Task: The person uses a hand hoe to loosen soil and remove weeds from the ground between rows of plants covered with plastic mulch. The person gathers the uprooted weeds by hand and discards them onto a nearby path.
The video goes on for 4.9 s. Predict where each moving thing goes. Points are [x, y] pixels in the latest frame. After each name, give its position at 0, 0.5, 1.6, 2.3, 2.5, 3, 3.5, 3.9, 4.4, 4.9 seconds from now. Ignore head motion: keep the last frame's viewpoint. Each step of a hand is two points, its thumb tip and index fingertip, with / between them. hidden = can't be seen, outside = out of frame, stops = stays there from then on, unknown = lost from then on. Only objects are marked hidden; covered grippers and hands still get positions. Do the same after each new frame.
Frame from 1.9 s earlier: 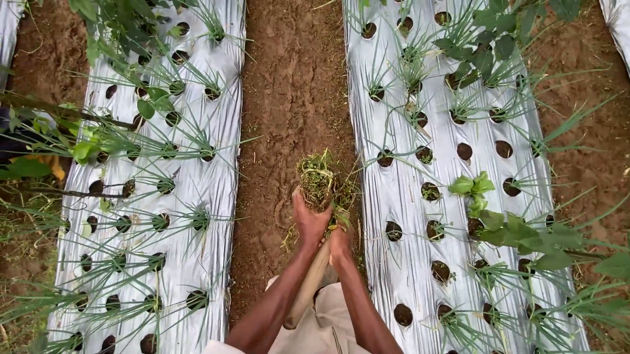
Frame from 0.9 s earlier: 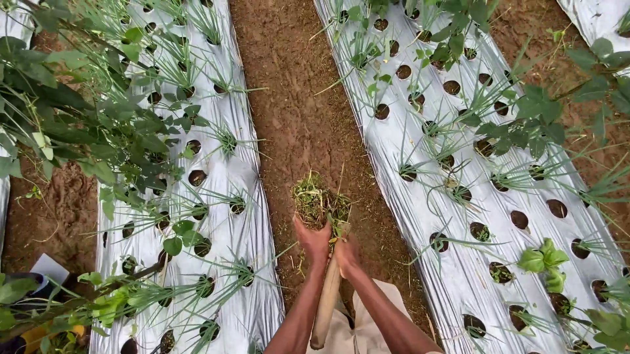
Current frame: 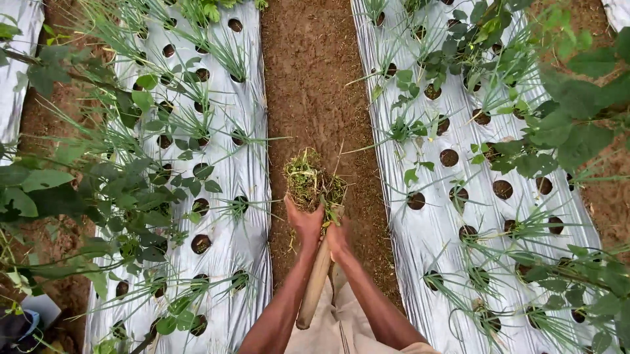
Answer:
hand hoe with wooden handle: [322, 260] [296, 177] [272, 9] outside outside outside outside outside outside outside
bunch of uprooted weeds: [310, 183] [279, 106] outside outside outside outside outside outside outside outside
left hand: [325, 198]/[286, 198] [287, 108]/[255, 115] outside outside outside outside outside outside outside outside
right hand: [333, 227]/[339, 223] [307, 147]/[310, 147] outside outside outside outside outside outside outside outside

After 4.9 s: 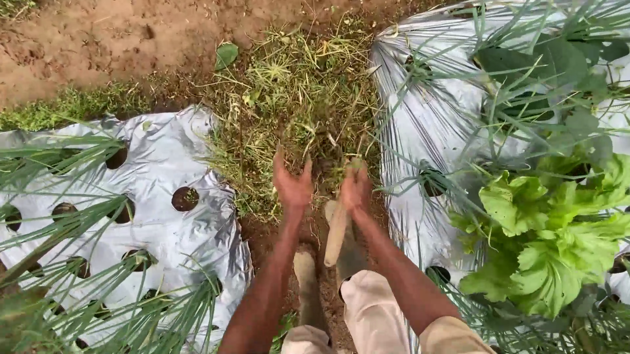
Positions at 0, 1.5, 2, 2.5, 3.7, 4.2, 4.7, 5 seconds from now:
hand hoe with wooden handle: [342, 212] [394, 302] outside outside outside outside outside outside
left hand: [306, 161]/[280, 147] [251, 280]/[214, 244] outside outside outside [185, 309]/[193, 290] [97, 350]/[171, 293] outside/[139, 301]
right hand: [350, 163]/[351, 165] [386, 271]/[392, 248] outside outside outside outside outside outside

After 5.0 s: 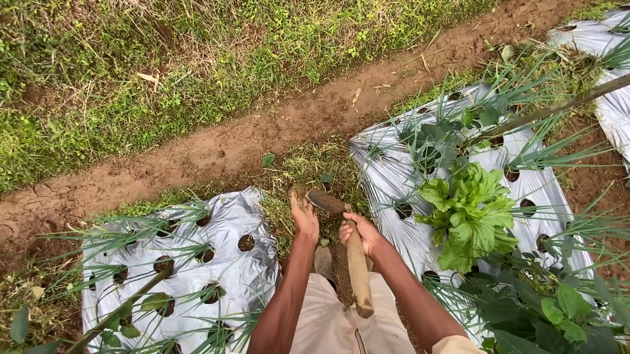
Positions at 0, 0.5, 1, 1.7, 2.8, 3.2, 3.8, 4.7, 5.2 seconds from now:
hand hoe with wooden handle: [354, 247] [373, 237] [369, 234] [372, 236] [378, 234] [398, 246] [364, 254] [380, 248] [376, 253]
left hand: [290, 194]/[294, 189] [325, 194]/[307, 177] [338, 204]/[341, 195] [336, 210]/[333, 207] [335, 214]/[331, 211] [313, 208]/[313, 207] [290, 204]/[318, 201] [309, 214]/[311, 212] [308, 208]/[311, 212]
right hand: [343, 215]/[343, 222] [357, 203]/[358, 208] [355, 230]/[355, 225] [359, 233]/[361, 224] [368, 240]/[371, 242] [382, 213]/[381, 219] [345, 218]/[345, 226] [363, 207]/[367, 214] [357, 214]/[359, 221]

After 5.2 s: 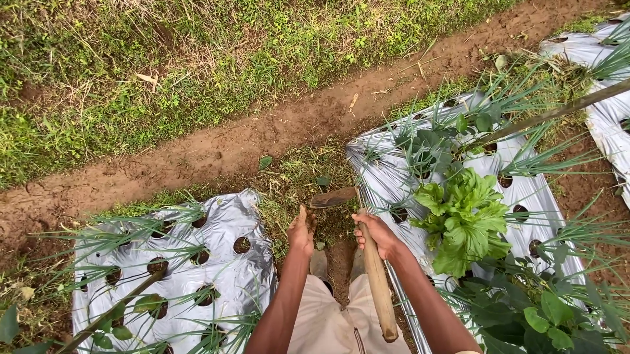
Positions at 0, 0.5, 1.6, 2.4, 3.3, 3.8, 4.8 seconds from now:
hand hoe with wooden handle: [371, 254] [362, 256] [353, 237] [354, 244] outside outside outside
left hand: [304, 209]/[308, 213] [281, 207]/[308, 203] [322, 214]/[320, 209] [319, 216]/[315, 215] [424, 312]/[415, 299] [429, 345]/[429, 345] outside
right hand: [353, 215]/[355, 222] [344, 217]/[346, 223] [341, 236]/[341, 231] [344, 246]/[344, 243] [429, 348]/[433, 353] outside outside

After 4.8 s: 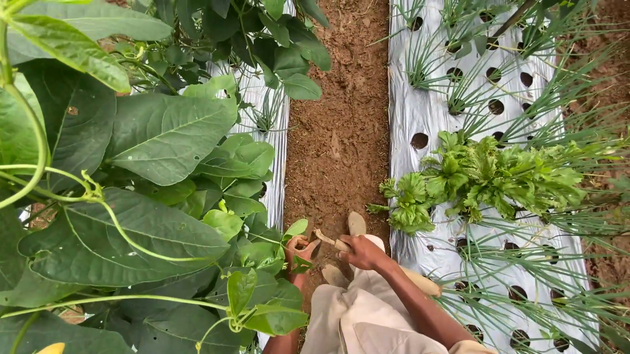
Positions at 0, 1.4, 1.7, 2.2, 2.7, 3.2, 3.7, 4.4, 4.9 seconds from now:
hand hoe with wooden handle: [358, 253] [411, 100] [406, 44] outside outside outside outside outside outside
left hand: [320, 234]/[307, 239] [378, 87]/[370, 88] [374, 41]/[367, 43] outside outside outside outside outside outside
right hand: [343, 255]/[348, 250] [398, 99]/[402, 100] [393, 47]/[400, 48] outside outside outside outside outside outside

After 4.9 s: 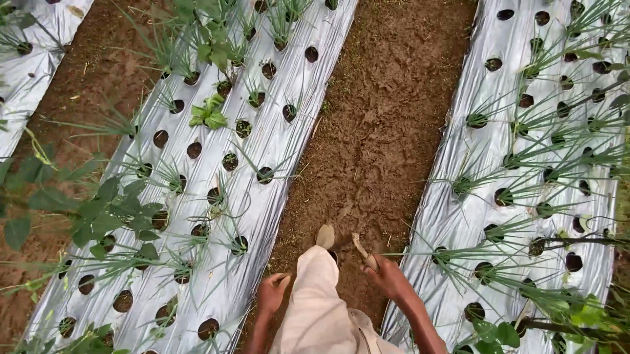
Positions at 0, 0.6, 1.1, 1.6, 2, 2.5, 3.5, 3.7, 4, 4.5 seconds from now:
hand hoe with wooden handle: [376, 267] [463, 213] [470, 145] [474, 94] [485, 22] [505, 41] outside outside outside outside
left hand: [288, 277]/[289, 274] [330, 171]/[327, 177] [355, 96]/[350, 104] [363, 92]/[358, 100] outside [384, 5]/[378, 13] outside outside outside outside
right hand: [364, 271]/[363, 268] [454, 208]/[450, 216] [462, 135]/[461, 140] [465, 85]/[467, 94] [480, 8]/[476, 19] [505, 33]/[503, 39] outside outside outside outside

